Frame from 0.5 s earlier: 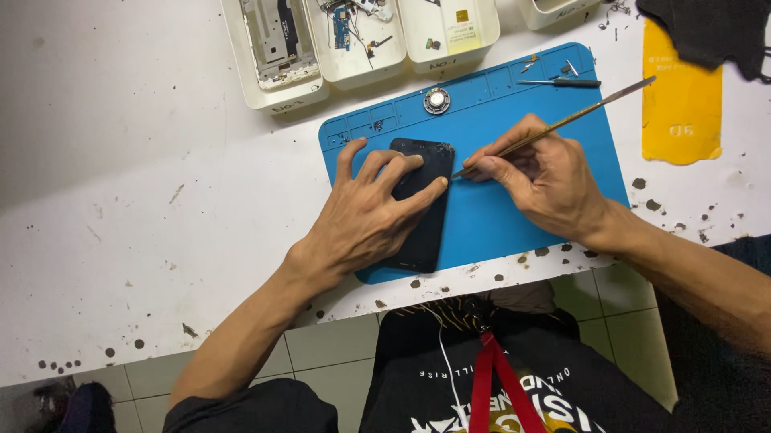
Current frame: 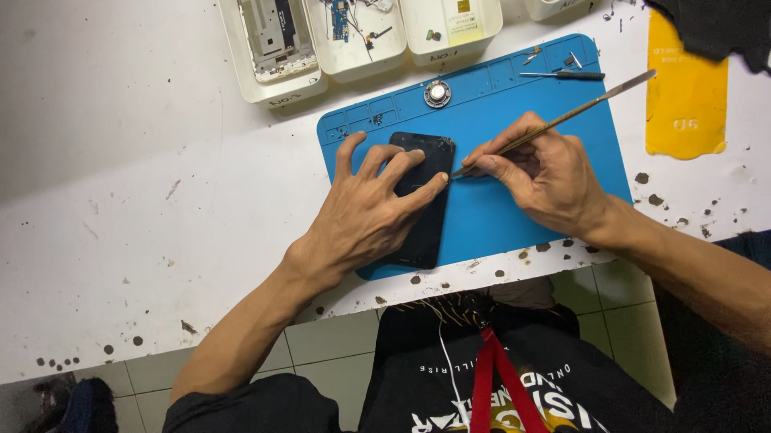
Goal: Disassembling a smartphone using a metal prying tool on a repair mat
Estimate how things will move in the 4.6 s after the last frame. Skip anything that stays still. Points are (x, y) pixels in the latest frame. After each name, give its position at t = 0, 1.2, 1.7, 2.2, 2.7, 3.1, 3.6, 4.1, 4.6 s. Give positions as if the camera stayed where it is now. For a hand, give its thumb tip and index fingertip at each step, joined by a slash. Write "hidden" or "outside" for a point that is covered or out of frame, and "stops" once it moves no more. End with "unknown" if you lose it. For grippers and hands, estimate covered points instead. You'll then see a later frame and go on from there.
metal prying tool: (554, 123) (564, 116) (572, 109) (569, 110) (571, 108) (571, 109) (517, 137) (490, 202) (481, 206)
right hand: (477, 163)/(489, 149) (484, 145)/(495, 137) (491, 134)/(502, 126) (486, 141)/(498, 131) (492, 136)/(503, 128) (489, 137)/(502, 127) (501, 155)/(471, 139) (477, 196)/(459, 178) (466, 200)/(455, 150)

